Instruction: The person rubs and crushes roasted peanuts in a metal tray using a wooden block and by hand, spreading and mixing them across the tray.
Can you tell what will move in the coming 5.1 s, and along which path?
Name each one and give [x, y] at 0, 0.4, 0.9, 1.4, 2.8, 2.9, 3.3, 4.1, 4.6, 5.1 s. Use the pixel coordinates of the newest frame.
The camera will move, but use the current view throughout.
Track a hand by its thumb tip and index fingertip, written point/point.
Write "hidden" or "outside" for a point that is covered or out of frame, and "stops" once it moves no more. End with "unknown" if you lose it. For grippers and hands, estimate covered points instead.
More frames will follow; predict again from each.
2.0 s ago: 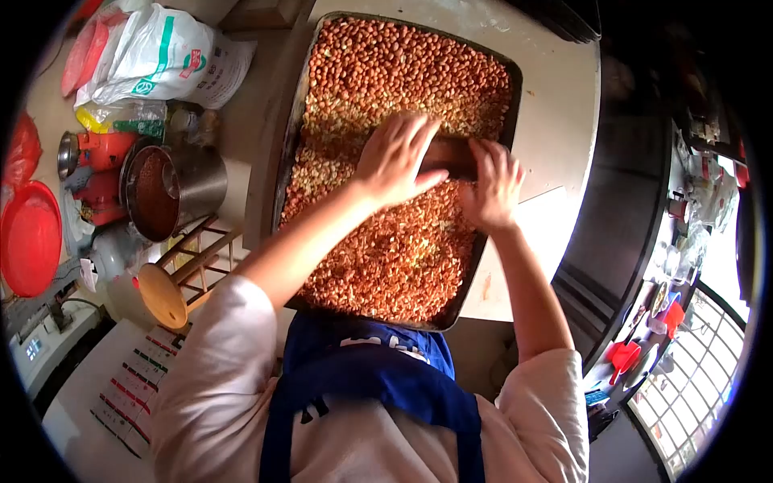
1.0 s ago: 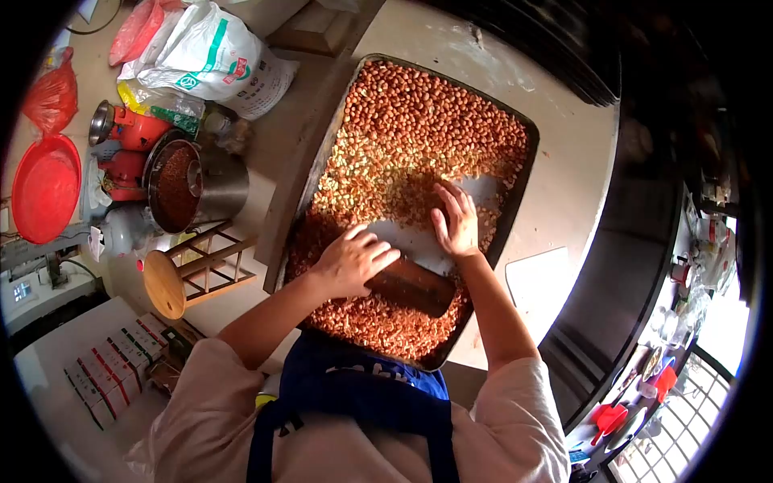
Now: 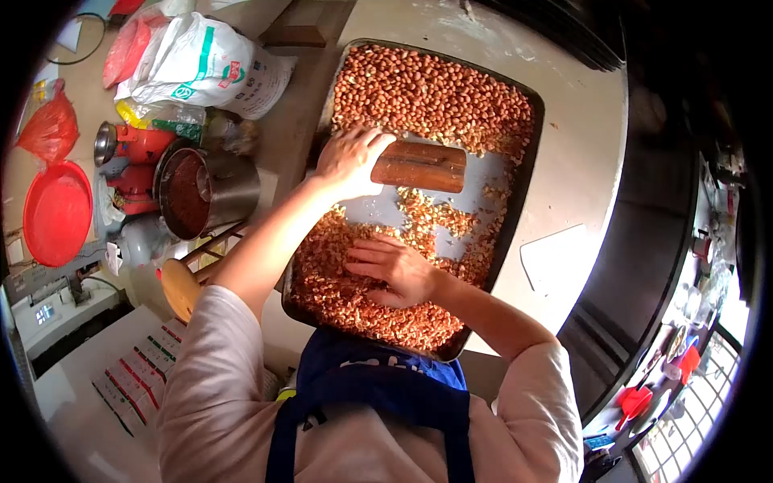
thick wooden rolling pin: [403, 163] [408, 238] [408, 238] [408, 238] [408, 238] [408, 238] [400, 248] [396, 201] [384, 219] [388, 199]
roasted peanuts: [413, 211] [415, 192] [417, 184] [418, 184] [412, 188] [412, 189] [413, 200] stops
left hand: [375, 185]/[387, 136] [400, 188]/[400, 133] [406, 107]/[390, 64] [385, 124]/[353, 88] [409, 166]/[382, 116] [398, 155]/[363, 114] [390, 237]/[379, 187] [401, 179]/[371, 129] [370, 240]/[359, 187] [389, 221]/[381, 161]
right hand: [370, 294]/[351, 265] [495, 148]/[508, 125] [459, 111]/[485, 88] [504, 110]/[528, 108] [467, 143]/[502, 123] [482, 147]/[510, 137] [442, 235]/[456, 202] [427, 179]/[448, 143] [399, 233]/[426, 204] [393, 213]/[431, 181]

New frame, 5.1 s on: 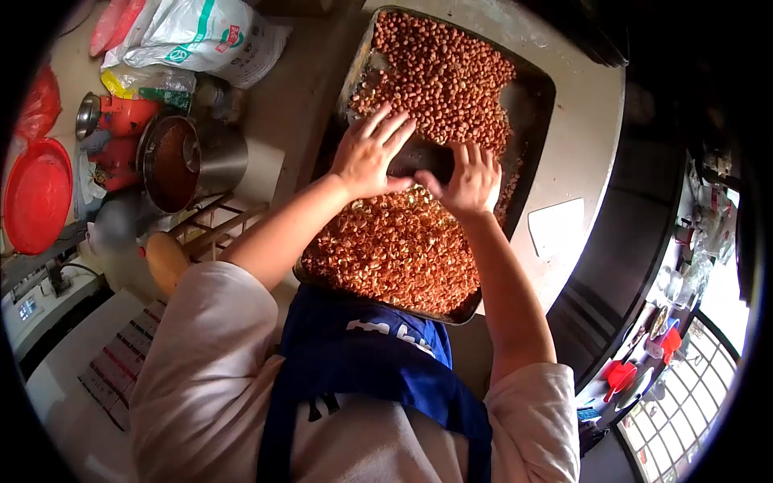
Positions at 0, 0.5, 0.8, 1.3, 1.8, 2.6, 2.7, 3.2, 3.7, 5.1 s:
thick wooden rolling pin: [417, 159] [400, 153] [418, 100] [410, 110] [402, 138] [477, 127] [474, 146] [484, 105] [478, 136] [408, 111]
left hand: [416, 182]/[415, 121] [398, 168]/[385, 113] [422, 57]/[388, 14] [412, 81]/[391, 36] [385, 162]/[393, 108] [478, 107]/[453, 58] [475, 140]/[460, 87] [480, 63]/[461, 14] [473, 147]/[468, 100] [406, 123]/[392, 65]
right hand: [421, 174]/[458, 145] [414, 172]/[435, 131] [432, 68]/[474, 41] [423, 88]/[456, 81] [419, 159]/[436, 113] [494, 102]/[515, 91] [488, 133]/[509, 117] [511, 58]/[519, 56] [493, 131]/[514, 114] [424, 117]/[454, 87]

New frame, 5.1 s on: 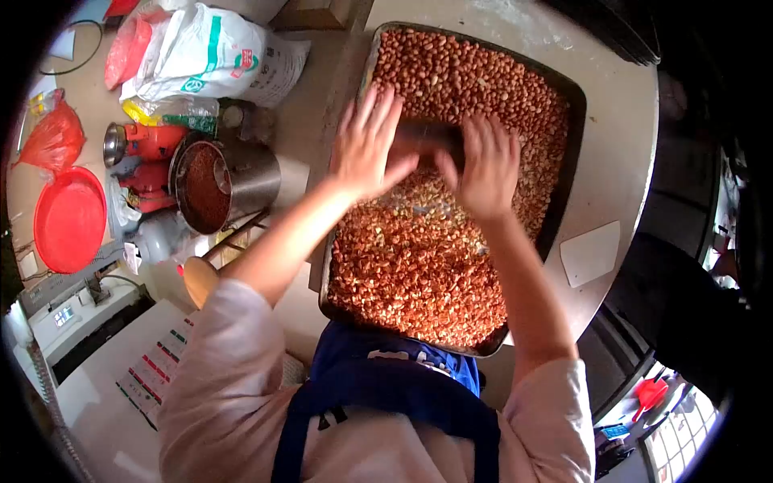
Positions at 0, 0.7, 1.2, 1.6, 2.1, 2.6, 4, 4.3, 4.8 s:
thick wooden rolling pin: [423, 142] [432, 141] [443, 109] [447, 106] [477, 166] [511, 116] [434, 146] [438, 98] [435, 89]
left hand: [420, 161]/[397, 97] [430, 159]/[401, 92] [434, 77]/[404, 28] [447, 74]/[413, 22] [443, 184]/[458, 129] [509, 73]/[483, 19] [410, 164]/[400, 112] [427, 62]/[388, 16] [419, 36]/outside
right hand: [439, 153]/[471, 113] [450, 142]/[479, 111] [481, 69]/[512, 60] [470, 67]/[507, 54] [498, 200]/[518, 144] [532, 62]/[556, 47] [445, 174]/[462, 130] [458, 58]/[499, 27] [465, 42]/[498, 33]

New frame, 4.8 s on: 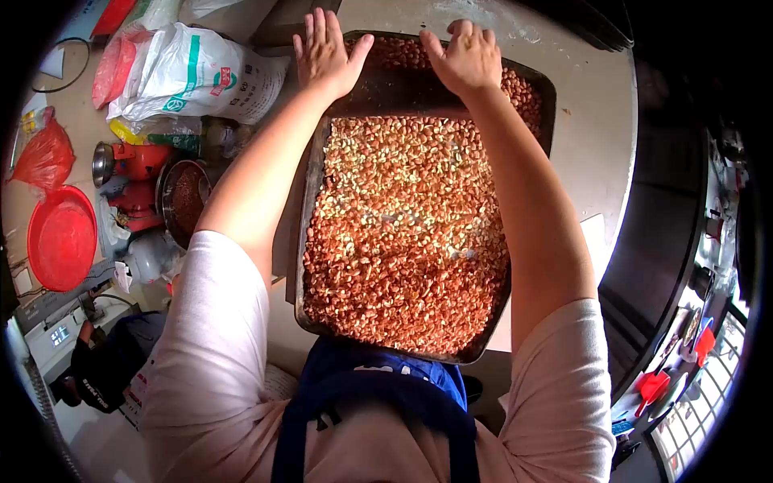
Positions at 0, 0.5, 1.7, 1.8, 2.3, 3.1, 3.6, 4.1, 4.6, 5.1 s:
thick wooden rolling pin: [394, 94] [409, 128] [469, 166] [471, 142] [472, 150] [426, 250] [363, 192] [418, 176] [409, 216] [409, 216]
left hand: [373, 43]/[330, 11] [413, 137]/[383, 74] [455, 231]/[450, 169] [473, 180]/[455, 113] [429, 153]/[450, 111] [379, 254]/[402, 214] [331, 224]/[313, 170] [367, 197]/[384, 144] [389, 81]/[373, 54] [371, 108]/[342, 81]
right hand: [420, 44]/[455, 32] [431, 126]/[466, 102] [484, 193]/[514, 162] [491, 142]/[517, 121] [496, 175]/[517, 127] [475, 164]/[500, 142] [334, 173]/[330, 130] [378, 298]/[360, 264] [480, 89]/[505, 76] [501, 115]/[535, 106]

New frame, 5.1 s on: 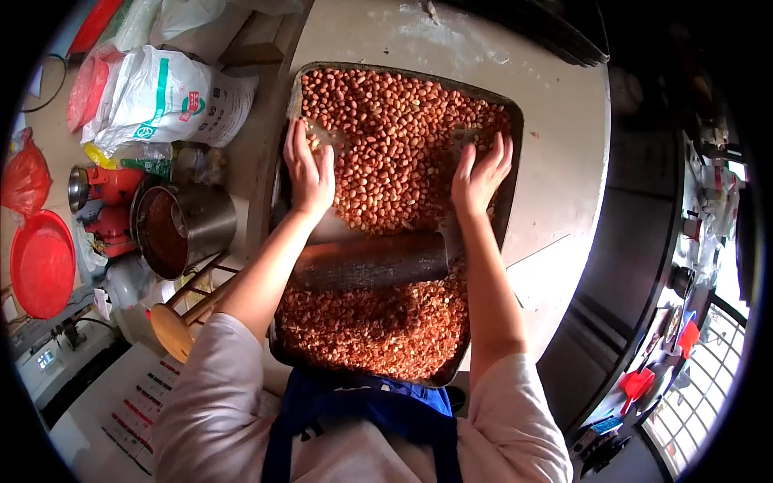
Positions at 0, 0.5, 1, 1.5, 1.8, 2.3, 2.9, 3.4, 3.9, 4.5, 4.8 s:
thick wooden rolling pin: [372, 261] [372, 261] [372, 261] [370, 273] [363, 260] [361, 260] [359, 244] [404, 254] [423, 224] [421, 204] [404, 214]
left hand: [331, 148]/[301, 120] [376, 153]/[352, 113] [378, 163]/[350, 116] [404, 312]/[406, 266] [361, 269]/[346, 217] [362, 278]/[341, 223] [368, 262]/[352, 197] [408, 281]/[399, 225] [420, 242]/[400, 179] [427, 215]/[402, 149] [382, 236]/[391, 180]
right hand: [466, 146]/[501, 135] [407, 141]/[429, 111] [412, 131]/[441, 110] [424, 201]/[441, 174] [394, 262]/[419, 223] [387, 264]/[409, 231] [371, 256]/[405, 209] [419, 265]/[445, 227] [427, 221]/[458, 195] [422, 199]/[458, 169] [424, 238]/[432, 187]

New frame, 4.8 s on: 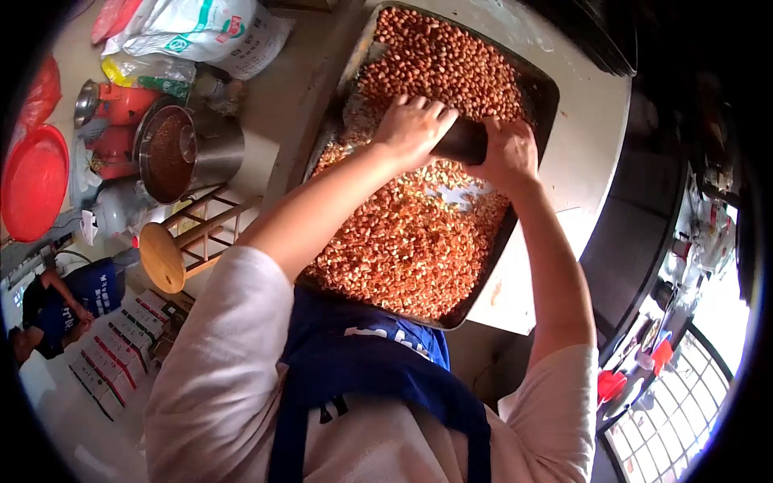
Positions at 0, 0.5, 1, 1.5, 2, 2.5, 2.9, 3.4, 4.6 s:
thick wooden rolling pin: [459, 139] [418, 88] [404, 110] [406, 127] [412, 109] [416, 91] [445, 132] [485, 96] [489, 91]
left hand: [430, 158]/[450, 110] [418, 48]/[386, 7] [401, 115]/[388, 62] [395, 156]/[388, 94] [408, 126]/[398, 67] [416, 104]/[409, 46] [406, 143]/[434, 95] [493, 66]/[468, 18] [496, 69]/[469, 17]
right hand: [469, 167]/[484, 125] [431, 56]/[474, 26] [421, 109]/[447, 81] [419, 139]/[451, 111] [425, 114]/[459, 93] [424, 95]/[462, 77] [464, 159]/[488, 117] [509, 59]/[537, 50] [502, 66]/[519, 79]

